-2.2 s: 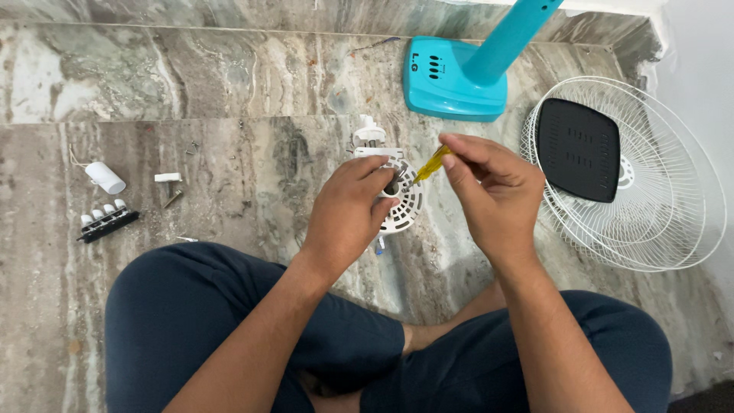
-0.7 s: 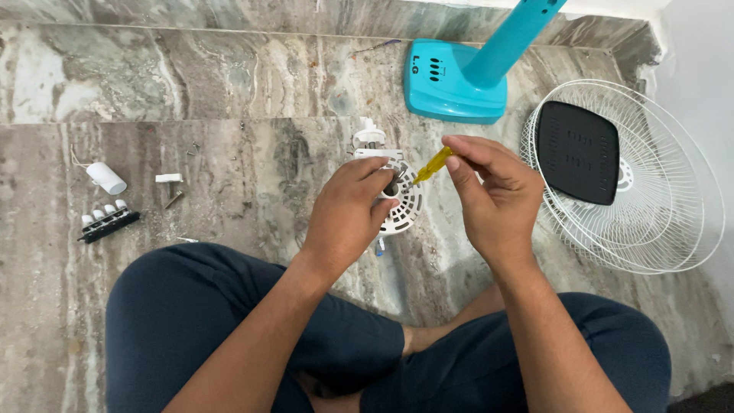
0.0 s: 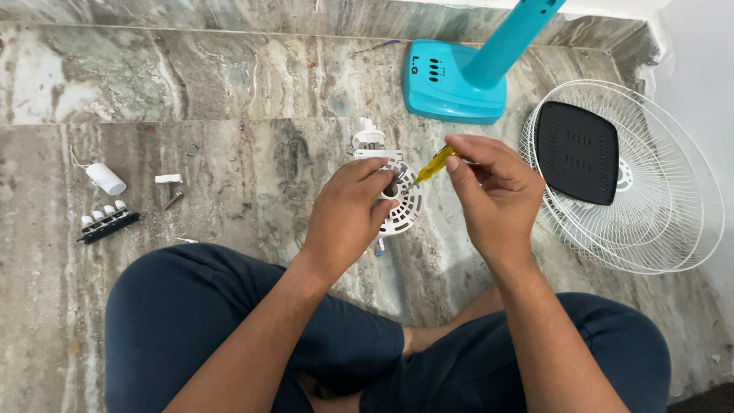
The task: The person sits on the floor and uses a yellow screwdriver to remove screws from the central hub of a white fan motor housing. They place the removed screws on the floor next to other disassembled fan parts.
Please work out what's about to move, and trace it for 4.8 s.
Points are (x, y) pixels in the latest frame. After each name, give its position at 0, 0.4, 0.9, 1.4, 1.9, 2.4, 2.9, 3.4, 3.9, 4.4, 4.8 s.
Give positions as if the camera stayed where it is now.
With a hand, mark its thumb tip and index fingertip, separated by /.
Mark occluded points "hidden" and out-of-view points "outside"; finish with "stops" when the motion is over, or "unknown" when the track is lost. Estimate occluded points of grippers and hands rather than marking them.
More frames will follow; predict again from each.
left hand: (394, 204)/(391, 176) (395, 203)/(392, 175) (395, 203)/(392, 176) (396, 192)/(391, 186) (389, 187)/(384, 177) (393, 192)/(390, 184) stops
right hand: (448, 163)/(452, 143) (452, 160)/(453, 141) (452, 163)/(455, 144) (449, 163)/(458, 152) (438, 173)/(446, 152) (442, 172)/(447, 156) (442, 172)/(449, 153) (441, 171)/(443, 156) (435, 173)/(438, 152) (437, 171)/(440, 143) (443, 172)/(441, 147)

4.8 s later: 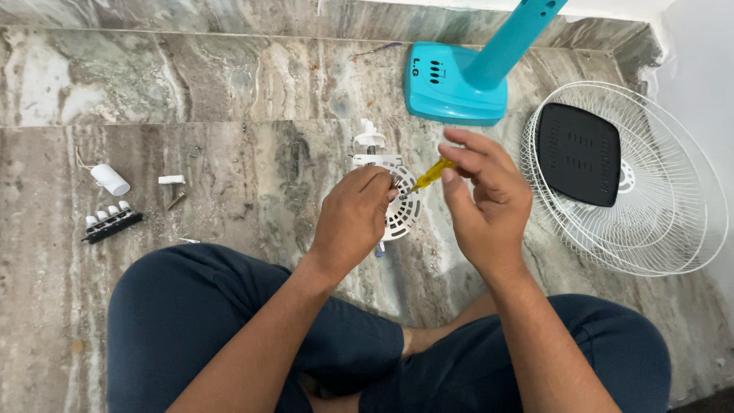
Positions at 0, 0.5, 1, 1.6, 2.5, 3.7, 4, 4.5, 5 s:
right hand: (443, 172)/(442, 147) (447, 172)/(442, 146) (454, 166)/(448, 150) (462, 172)/(449, 153) (438, 173)/(445, 155) (451, 166)/(454, 146) (443, 169)/(450, 156) stops

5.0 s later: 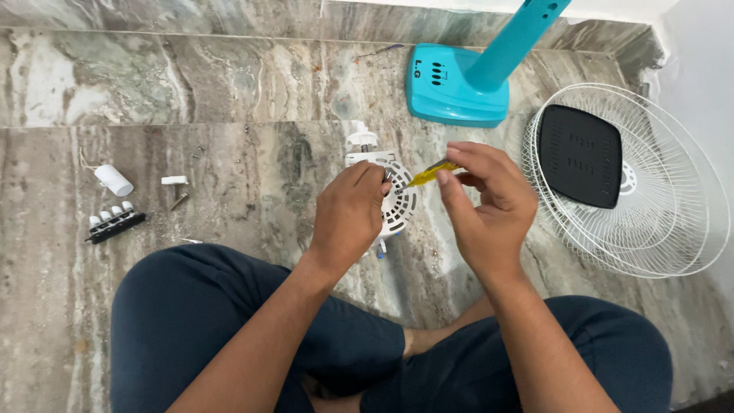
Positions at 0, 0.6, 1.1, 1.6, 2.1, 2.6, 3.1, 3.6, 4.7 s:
right hand: (445, 172)/(449, 152) (449, 168)/(452, 153) (444, 170)/(446, 152) (442, 170)/(445, 145) (446, 171)/(446, 145) (448, 172)/(443, 147) (444, 169)/(460, 138) (436, 172)/(443, 144) (455, 174)/(443, 150)

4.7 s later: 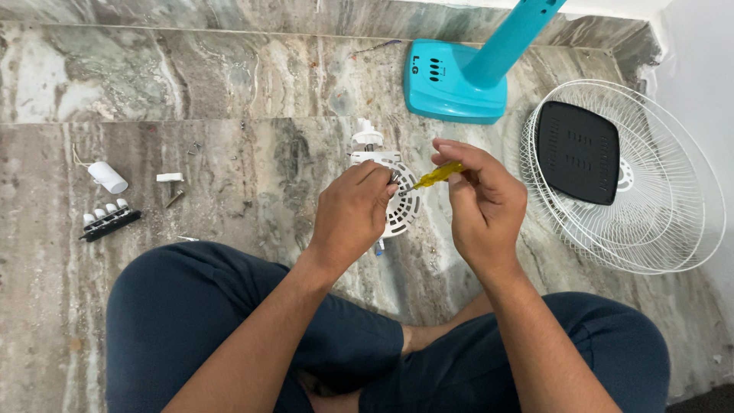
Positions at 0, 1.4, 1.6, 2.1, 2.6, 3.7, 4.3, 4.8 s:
yellow screwdriver: (434, 176) (440, 174) (448, 171) (428, 181) (418, 184) stops
right hand: (454, 174)/(442, 150) (429, 180)/(440, 135) (438, 170)/(456, 131) (409, 201)/(413, 157) (402, 197)/(411, 146) stops

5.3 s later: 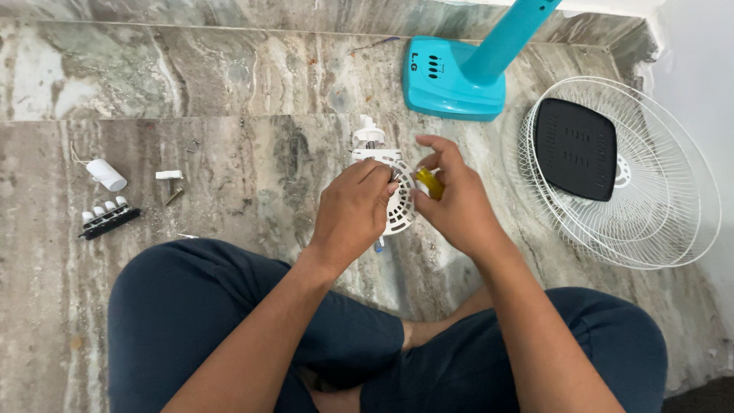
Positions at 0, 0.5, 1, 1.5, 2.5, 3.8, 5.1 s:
yellow screwdriver: (427, 180) (414, 185) (412, 190) (405, 186) (410, 193) (415, 186) (420, 190)
right hand: (413, 197)/(418, 147) (399, 196)/(407, 188) (399, 198)/(404, 187) (402, 195)/(407, 189) (401, 200)/(406, 187) (401, 200)/(401, 185) (401, 204)/(412, 192)

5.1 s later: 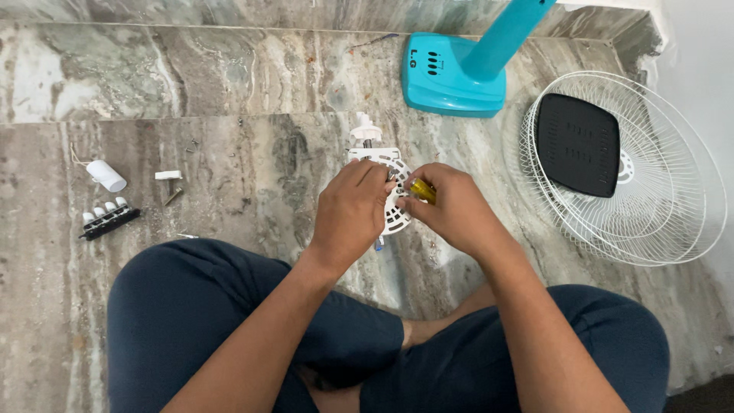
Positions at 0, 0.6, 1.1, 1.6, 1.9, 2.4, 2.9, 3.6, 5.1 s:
yellow screwdriver: (421, 188) (411, 185) (408, 187) (415, 188) (410, 187) (415, 187) (409, 186) (408, 187) (437, 157)
right hand: (402, 202)/(413, 190) (404, 198)/(404, 184) (398, 197)/(404, 189) (397, 199)/(407, 190) (402, 199)/(404, 187) (396, 198)/(411, 194) (405, 202)/(401, 186) (399, 198)/(403, 187) (420, 165)/(425, 159)

